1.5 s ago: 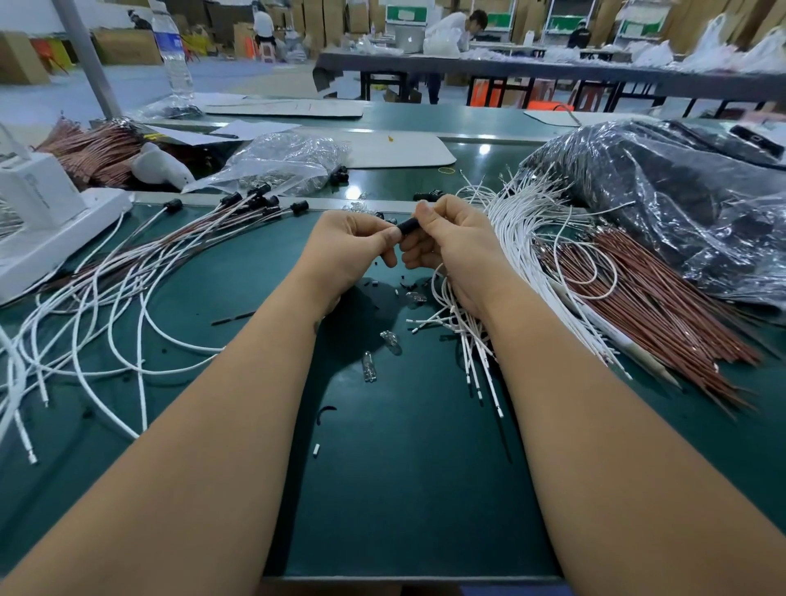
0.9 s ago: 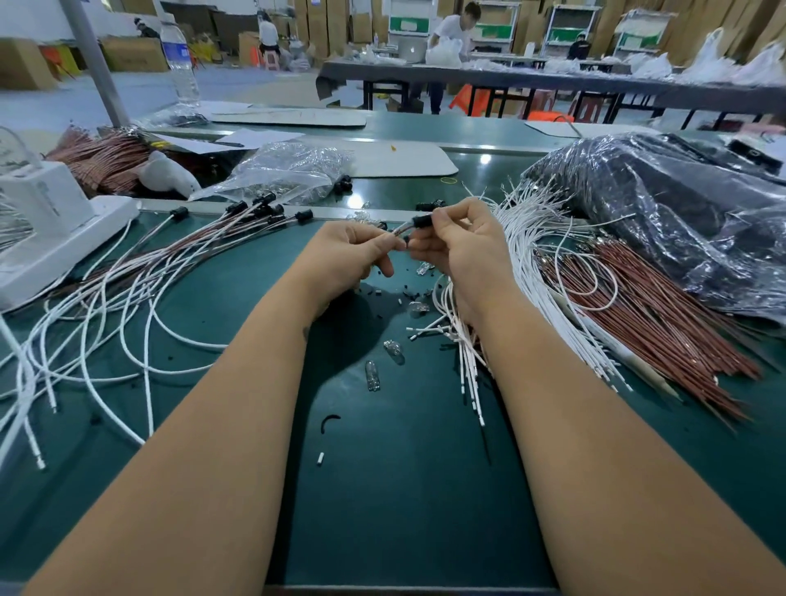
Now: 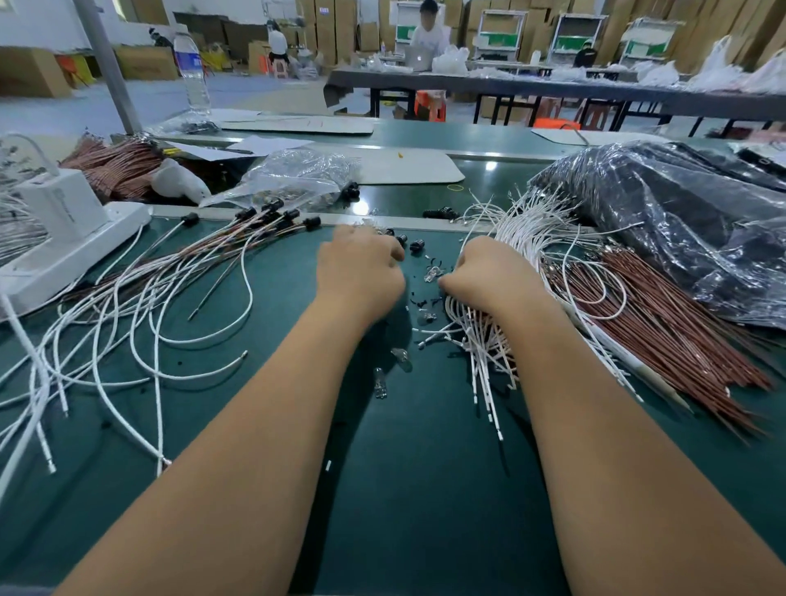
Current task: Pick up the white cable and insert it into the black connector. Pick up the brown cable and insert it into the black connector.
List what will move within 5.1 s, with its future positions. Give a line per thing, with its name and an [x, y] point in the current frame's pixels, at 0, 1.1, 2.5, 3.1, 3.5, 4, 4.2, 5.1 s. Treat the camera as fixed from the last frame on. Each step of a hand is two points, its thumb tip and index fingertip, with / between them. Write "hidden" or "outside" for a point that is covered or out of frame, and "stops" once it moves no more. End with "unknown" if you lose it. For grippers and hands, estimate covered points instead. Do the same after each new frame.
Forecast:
black connector: hidden hidden [368, 263] [383, 248] [388, 246] [396, 236] [393, 236] [412, 242]
white cable: hidden [447, 271] [496, 224] [479, 214] [473, 221] [474, 220] [473, 225] [457, 225]
left hand: [384, 260]/[400, 248] [456, 253]/[452, 270] [368, 256]/[376, 250] [381, 252]/[384, 240] [385, 253]/[391, 240] [393, 250]/[393, 228] [391, 250]/[390, 227] [407, 252]/[409, 234]
right hand: [454, 278]/[470, 281] [463, 222]/[460, 226] [459, 217]/[443, 224] [466, 220]/[452, 223] [450, 224]/[438, 232] [455, 220]/[441, 225] [437, 229]/[425, 234] [419, 240]/[415, 244]

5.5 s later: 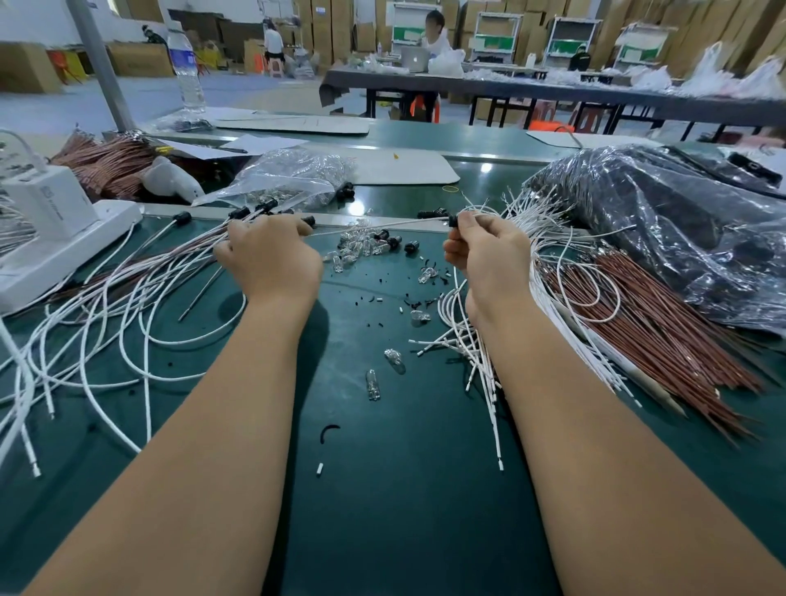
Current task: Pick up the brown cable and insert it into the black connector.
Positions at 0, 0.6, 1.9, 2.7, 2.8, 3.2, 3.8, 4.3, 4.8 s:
black connector: [453, 221] [418, 237] [412, 241] [411, 243] [412, 243] [410, 238] [410, 236] [414, 241] [418, 245]
white cable: [356, 221] [289, 275] [293, 297] [274, 290] stops
left hand: [290, 243]/[308, 223] [391, 242]/[395, 262] [410, 242]/[411, 249] [396, 243]/[401, 241] [398, 240]/[400, 244] [395, 236]/[396, 238] [395, 233]/[399, 240] [401, 238]/[403, 243] [408, 241]/[409, 244]
right hand: [461, 217]/[455, 223] [426, 226]/[419, 237] [418, 236]/[408, 246] [435, 229]/[433, 233] [434, 233]/[432, 232] [435, 235]/[433, 229] [440, 230]/[436, 227] [432, 236]/[426, 235] [435, 223]/[429, 231]

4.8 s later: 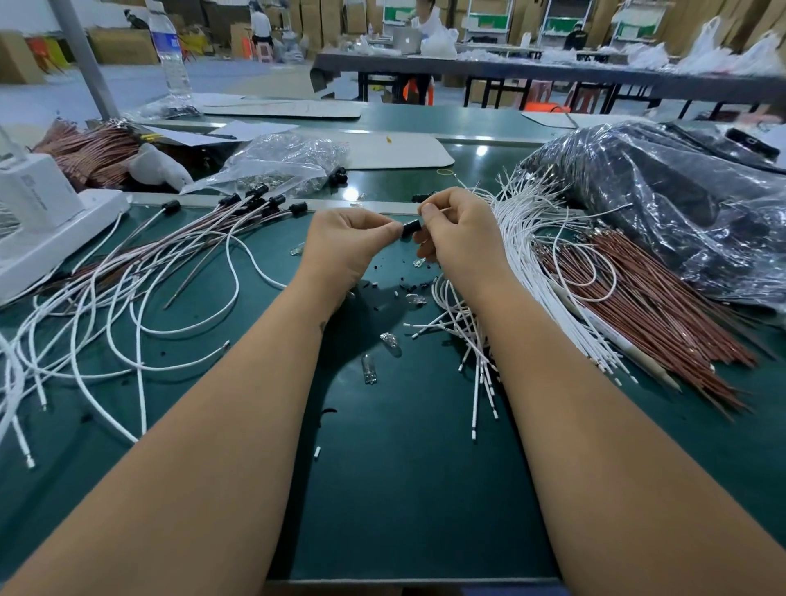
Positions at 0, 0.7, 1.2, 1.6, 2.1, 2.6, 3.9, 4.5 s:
black connector: [411, 227] [421, 245] [420, 244] [421, 241] [422, 240] [422, 242] [406, 215] [404, 228]
brown cable: hidden hidden hidden hidden hidden [600, 215] [465, 204] [516, 196]
looped white cable: [591, 249] [574, 224] [579, 187] [576, 193] hidden hidden hidden hidden
left hand: [402, 224]/[402, 226] [414, 235]/[417, 242] [412, 234]/[413, 247] [412, 232]/[411, 244] [412, 230]/[411, 246] [413, 231]/[411, 245] [388, 209]/[390, 216] [386, 223]/[390, 233]
right hand: [429, 205]/[422, 213] [603, 265]/[638, 246] [583, 213]/[583, 207] [595, 195]/[595, 178] unknown

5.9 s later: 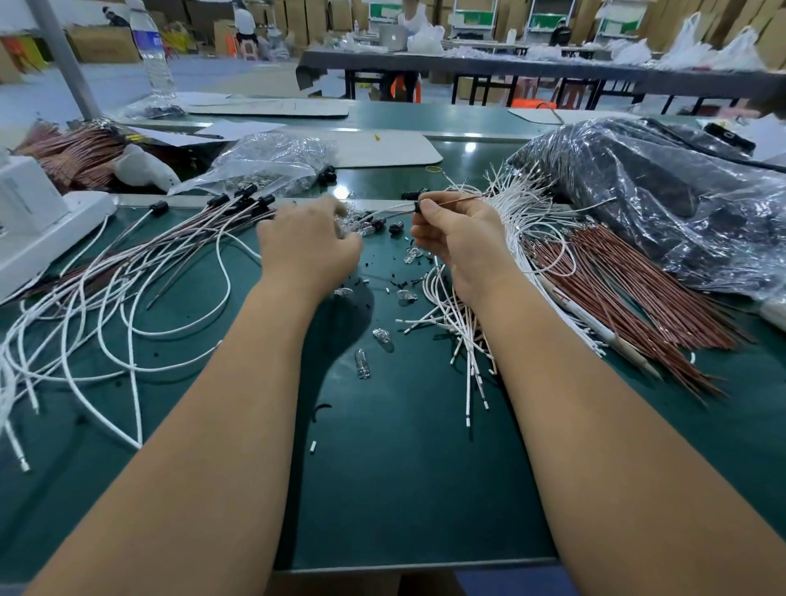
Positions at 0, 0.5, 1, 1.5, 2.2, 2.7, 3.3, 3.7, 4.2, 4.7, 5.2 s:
black connector: [416, 206] [402, 213] [399, 215] [401, 223] [398, 223] [399, 227] [400, 224] [402, 224] [396, 217] [397, 229] [377, 214]
white cable: [252, 252] [264, 269] [261, 279] [263, 279] [259, 281] [261, 281] [263, 279] [265, 278] [263, 279] [263, 279] [250, 283]
brown cable: [448, 203] [367, 226] [369, 230] [281, 284] [275, 281] [276, 281] [276, 279] [277, 279] [275, 281] [266, 288] [258, 290]
left hand: [348, 230]/[342, 212] [378, 227]/[387, 222] [387, 224]/[386, 236] [391, 231]/[388, 244] [385, 228]/[383, 232] [387, 233]/[385, 235] [386, 226]/[387, 225] [389, 226]/[390, 229] [385, 222]/[387, 230] [386, 237]/[388, 246] [366, 220]/[370, 232]
right hand: [421, 208]/[420, 204] [407, 217]/[403, 210] [419, 206]/[418, 208] [416, 206]/[416, 212] [419, 205]/[416, 217] [427, 205]/[418, 220] [419, 201]/[417, 223] [417, 203]/[417, 226] [418, 200]/[417, 225] [405, 220]/[411, 223] [394, 302]/[404, 291]

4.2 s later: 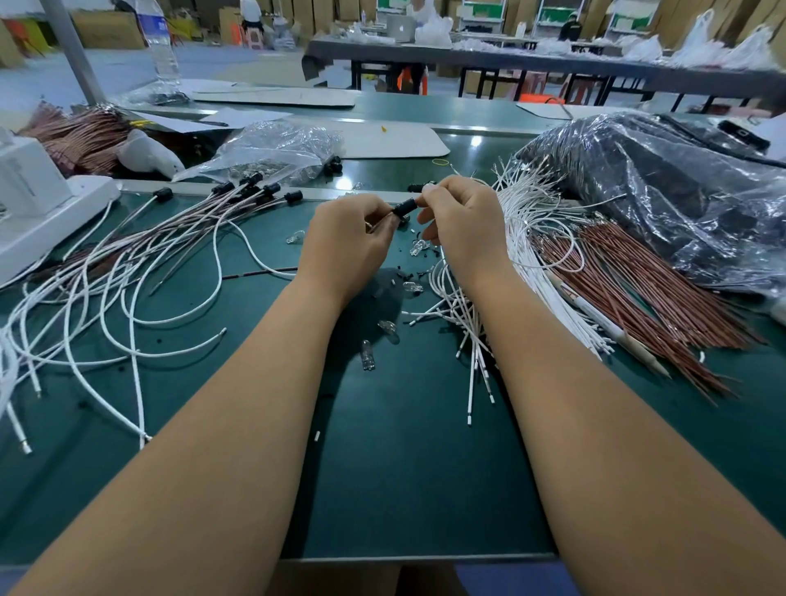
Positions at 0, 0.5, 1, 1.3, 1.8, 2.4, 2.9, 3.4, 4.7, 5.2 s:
black connector: [404, 208] [405, 220] [384, 205] [397, 210] [405, 217] [407, 220] [411, 219] [405, 222] [390, 203] [402, 215]
brown cable: [280, 270] [270, 277] [262, 280] [262, 278] [263, 277] [265, 278] [266, 277] [263, 276] [250, 281] [258, 283]
small clear glass bulb: [413, 286] [413, 286] [408, 292] [425, 216] [422, 213] [421, 215] [424, 216] [419, 222] [420, 210] [420, 210]
left hand: [393, 213]/[395, 221] [393, 228]/[395, 238] [373, 210]/[377, 223] [382, 216]/[389, 228] [390, 223]/[396, 231] [393, 224]/[395, 239] [394, 222]/[397, 231] [392, 224]/[395, 232] [375, 210]/[386, 216] [385, 216]/[391, 222]
right hand: [427, 191]/[425, 216] [413, 211]/[419, 215] [400, 294]/[410, 284] [435, 216]/[426, 211] [431, 212]/[423, 206] [422, 217]/[416, 210] [427, 212]/[425, 216] [422, 218]/[421, 221] [425, 203]/[419, 213] [425, 198]/[428, 209]

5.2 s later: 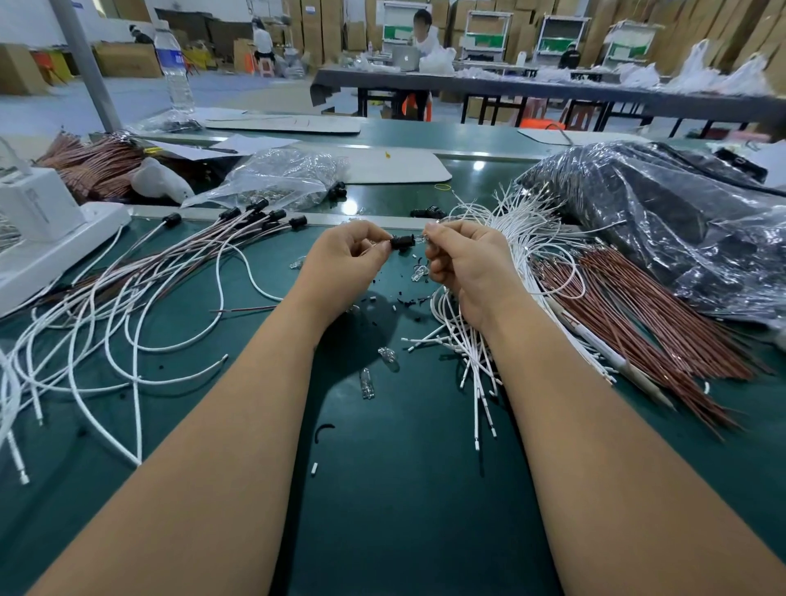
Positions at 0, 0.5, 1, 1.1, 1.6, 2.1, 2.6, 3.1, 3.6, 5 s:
black connector: [403, 242] [406, 245] [408, 250] [410, 254] [407, 243] [406, 246] [383, 229] [383, 226] [399, 241] [402, 248]
small clear glass bulb: [420, 237] [420, 243] [419, 248] [421, 251] [420, 240] [417, 245] [438, 223] [407, 217] [411, 238] [413, 246]
left hand: [386, 243]/[392, 248] [392, 245]/[393, 251] [400, 249]/[395, 259] [401, 251]/[397, 264] [397, 242]/[392, 256] [397, 243]/[391, 255] [371, 232]/[377, 238] [371, 227]/[382, 225] [389, 239]/[391, 247] [392, 242]/[392, 254]
right hand: [425, 226]/[428, 237] [424, 232]/[425, 247] [416, 232]/[423, 249] [418, 232]/[425, 249] [422, 223]/[424, 240] [417, 231]/[425, 246] [439, 223]/[437, 228] [412, 214]/[411, 214] [414, 233]/[412, 235] [414, 243]/[416, 246]

